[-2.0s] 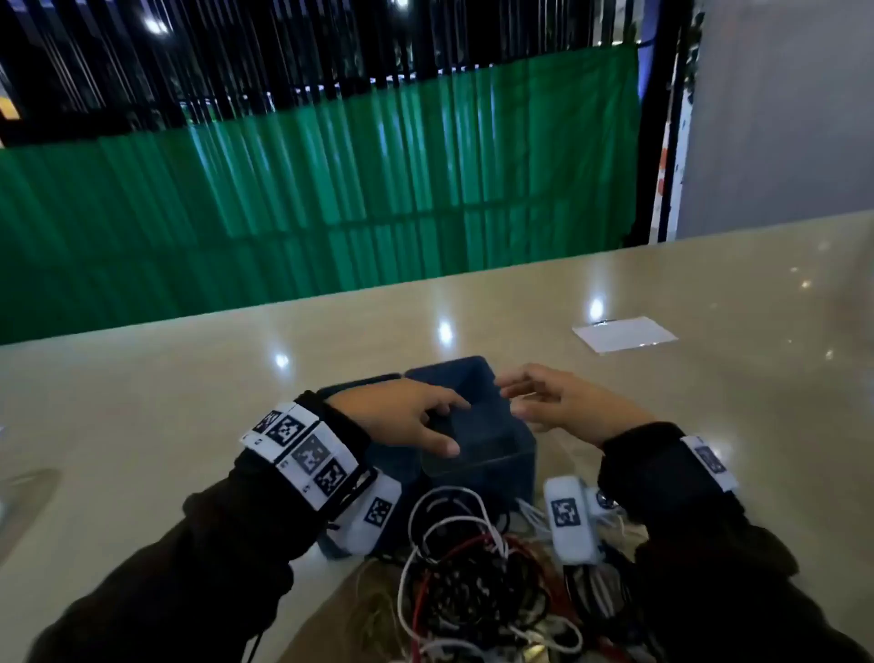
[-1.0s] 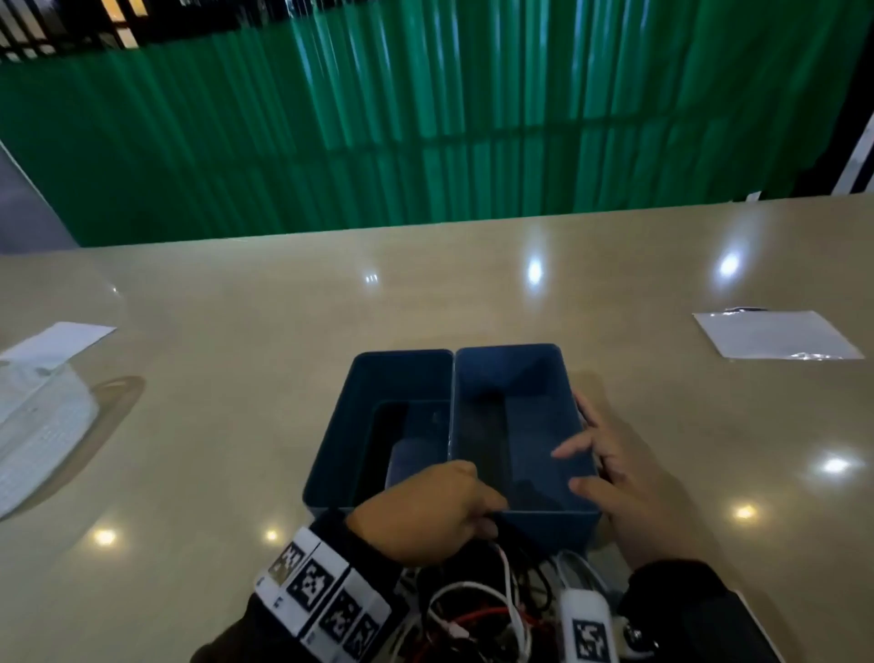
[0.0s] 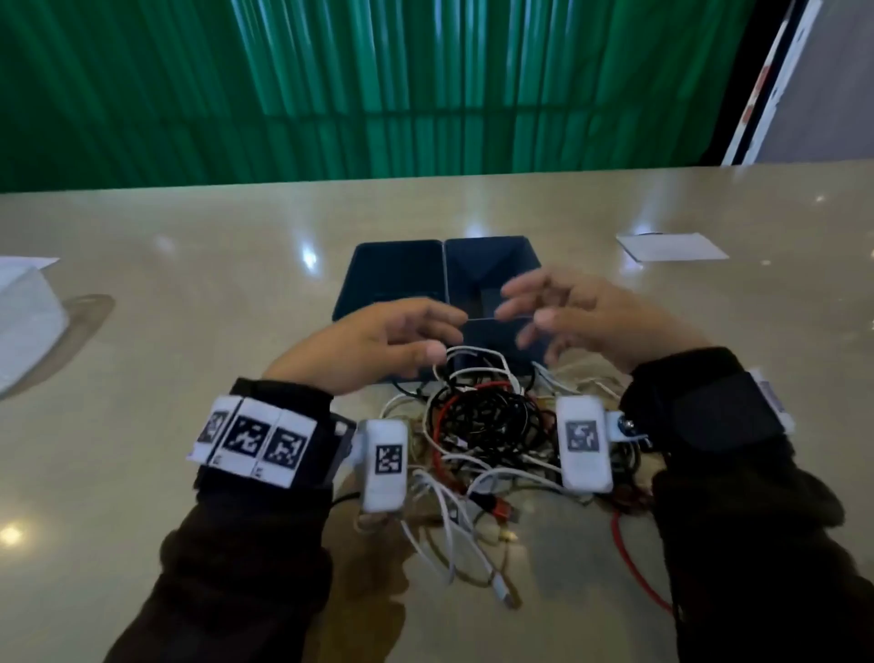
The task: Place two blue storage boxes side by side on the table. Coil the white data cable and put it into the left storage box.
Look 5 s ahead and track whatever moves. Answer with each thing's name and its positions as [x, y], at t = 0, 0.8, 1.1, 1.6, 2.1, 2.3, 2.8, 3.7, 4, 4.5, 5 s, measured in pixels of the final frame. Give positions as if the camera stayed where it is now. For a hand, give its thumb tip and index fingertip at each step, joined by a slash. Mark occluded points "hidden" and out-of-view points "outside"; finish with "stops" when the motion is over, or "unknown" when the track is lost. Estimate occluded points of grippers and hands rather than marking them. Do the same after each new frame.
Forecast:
white data cable: [471, 372] [502, 341] [507, 345] [453, 324] [521, 294] [512, 287] [505, 268] [465, 373] [484, 377] [482, 371] [502, 369]
left hand: [452, 355]/[469, 324] [446, 373]/[456, 349] [472, 392]/[483, 383] [415, 309]/[429, 322] [400, 318]/[408, 331] [348, 294]/[356, 300] [434, 357]/[452, 348] [319, 274]/[335, 292] [433, 325]/[454, 317] [434, 320]/[455, 309] [478, 365]/[498, 374]
right hand: [524, 324]/[505, 299] [531, 341]/[541, 324] [525, 331]/[536, 302] [495, 378]/[500, 378] [669, 264]/[650, 284] [681, 262]/[644, 272] [600, 286]/[585, 298] [639, 277]/[629, 283] [552, 327]/[526, 343] [553, 299]/[545, 315] [488, 369]/[477, 359]

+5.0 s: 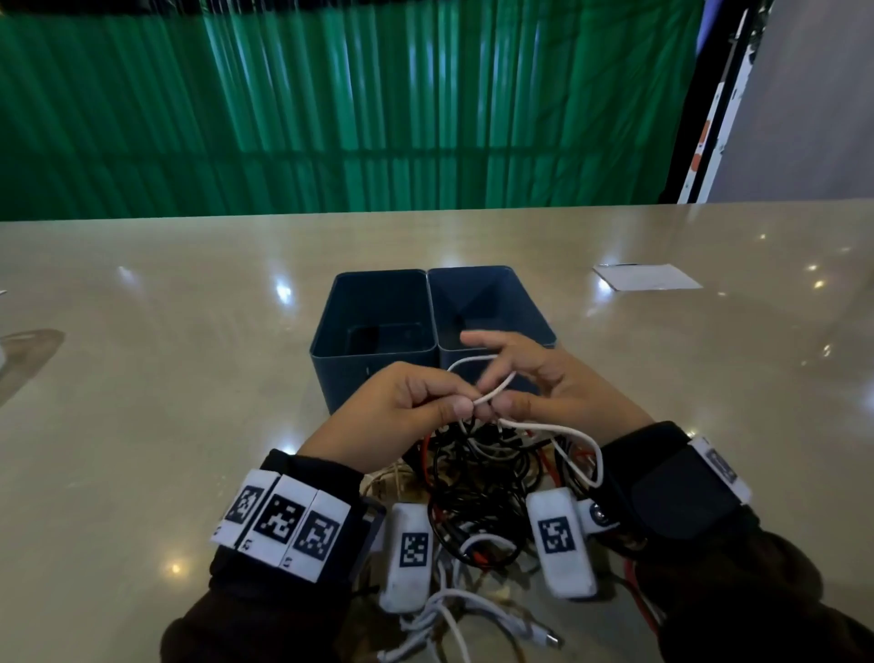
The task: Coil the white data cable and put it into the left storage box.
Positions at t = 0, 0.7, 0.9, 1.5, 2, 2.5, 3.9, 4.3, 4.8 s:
white data cable: [498, 403] [513, 377] [517, 375] [514, 384] [535, 361] [538, 318] [513, 340] [508, 405] [542, 371]
left hand: [473, 400]/[496, 410] [428, 345]/[457, 347] [424, 348]/[458, 345] [477, 394]/[503, 397] [486, 345]/[480, 368] [470, 319]/[476, 337] [480, 327]/[476, 266] [510, 349]/[526, 366] [523, 384]/[524, 393]
right hand: [486, 404]/[472, 393] [508, 378]/[492, 372] [531, 383]/[527, 372] [574, 311]/[541, 288] [613, 292]/[616, 291] [637, 294]/[611, 275] [544, 327]/[529, 360] [520, 357]/[517, 408] [569, 307]/[532, 309]

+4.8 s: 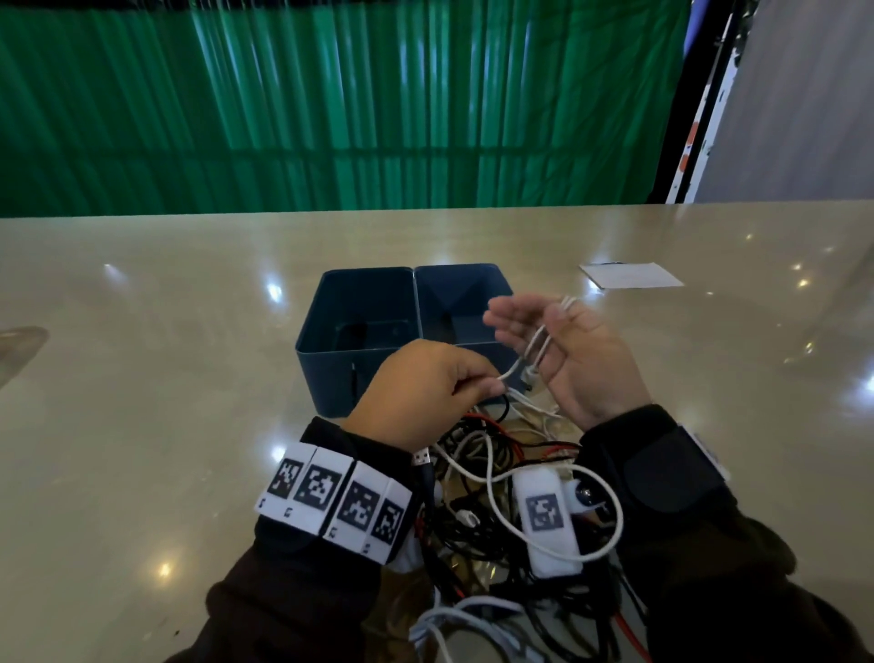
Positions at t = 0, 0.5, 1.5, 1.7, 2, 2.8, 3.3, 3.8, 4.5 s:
white data cable: [522, 366] [507, 366] [520, 355] [529, 351] [562, 337] [509, 319] [568, 343] [526, 325] [493, 377]
left hand: [504, 379]/[505, 388] [505, 371]/[516, 388] [492, 388]/[513, 393] [499, 403]/[514, 397] [500, 417]/[524, 404] [425, 303]/[418, 366] [444, 365]/[423, 394] [490, 362]/[497, 338] [473, 364]/[500, 368]
right hand: [548, 304]/[512, 306] [508, 339]/[485, 359] [530, 312]/[500, 282] [552, 307]/[529, 277] [574, 305]/[549, 281] [558, 302]/[552, 351] [556, 301]/[551, 345] [526, 320]/[519, 361] [489, 366]/[478, 409]

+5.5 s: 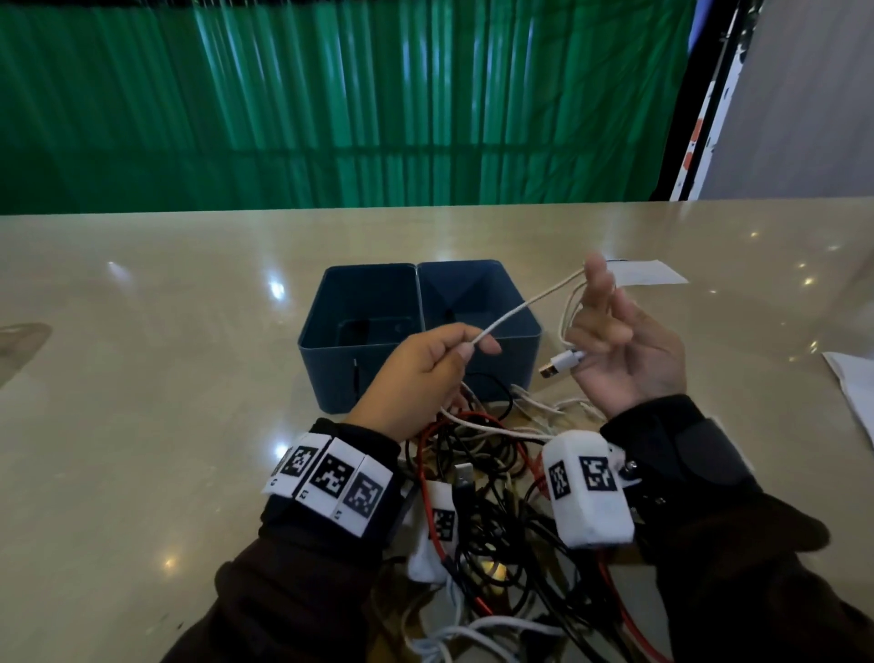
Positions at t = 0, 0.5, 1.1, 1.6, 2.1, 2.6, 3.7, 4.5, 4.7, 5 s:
white data cable: [564, 314] [547, 329] [501, 362] [507, 320] [490, 357] [496, 355] [491, 363] [500, 352] [510, 339] [553, 316]
left hand: [466, 344]/[501, 350] [507, 396]/[533, 388] [480, 367]/[493, 373] [434, 328]/[454, 328] [466, 347]/[465, 363] [446, 340]/[454, 365] [467, 402]/[482, 408] [466, 355]/[483, 359] [455, 339]/[470, 322] [524, 582]/[577, 492]
right hand: [579, 296]/[544, 268] [547, 307]/[523, 281] [489, 359]/[501, 404] [520, 324]/[520, 368] [483, 355]/[480, 398] [505, 342]/[495, 365] [478, 368]/[492, 404] [510, 331]/[499, 346] [525, 319]/[516, 336] [573, 297]/[563, 306]

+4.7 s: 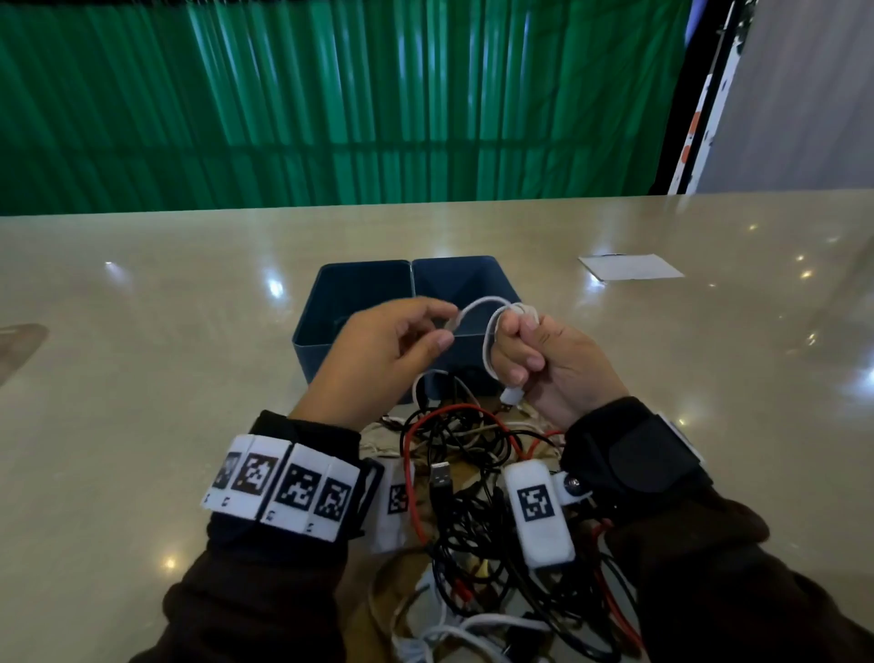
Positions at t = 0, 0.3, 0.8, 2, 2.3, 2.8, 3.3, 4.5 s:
white data cable: [503, 332] [546, 310] [557, 305] [501, 330] [501, 330] [512, 323] [513, 322] [476, 347]
tangled pile of black, red and white cables: [472, 503] [472, 503] [481, 476] [468, 486] stops
left hand: [447, 333]/[463, 316] [513, 568]/[566, 480] [444, 558]/[522, 566] [481, 317]/[431, 353] [505, 161]/[453, 238] [550, 238]/[508, 269] [479, 286]/[482, 306] [446, 343]/[474, 343]
right hand: [517, 312]/[508, 329] [565, 290]/[555, 299] [568, 288]/[558, 302] [492, 334]/[480, 353] [495, 335]/[483, 352] [503, 325]/[489, 344] [499, 324]/[489, 342] [481, 330]/[466, 352]

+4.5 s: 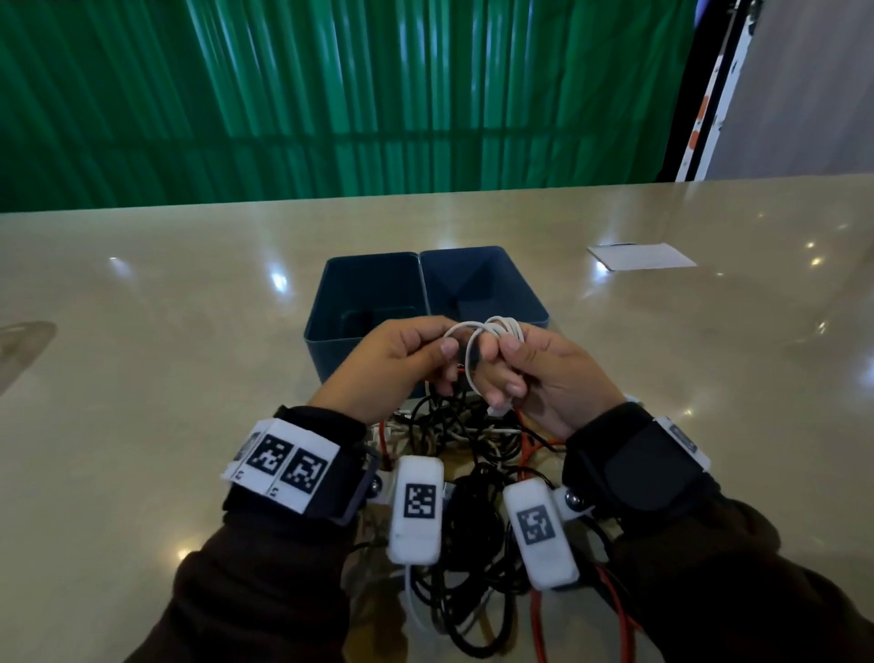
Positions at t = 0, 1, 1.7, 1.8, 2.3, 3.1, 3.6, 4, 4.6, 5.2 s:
white data cable: [490, 344] [484, 350] [486, 367] [482, 369] [472, 371] [452, 359] [471, 372] [467, 368] [477, 376] [475, 369]
left hand: [458, 339]/[488, 340] [492, 365]/[492, 329] [494, 345]/[486, 304] [496, 362]/[496, 327] [469, 345]/[482, 348] [425, 314]/[453, 328] [452, 322]/[478, 341] [450, 325]/[475, 331] [468, 339]/[488, 328] [468, 331]/[497, 313]
right hand: [496, 327]/[480, 350] [497, 327]/[499, 372] [484, 335]/[472, 360] [477, 336]/[461, 359] [475, 344]/[464, 368] [483, 346]/[480, 373] [472, 352]/[477, 344] [474, 359]/[488, 354] [476, 382]/[476, 356] [478, 373]/[489, 346]

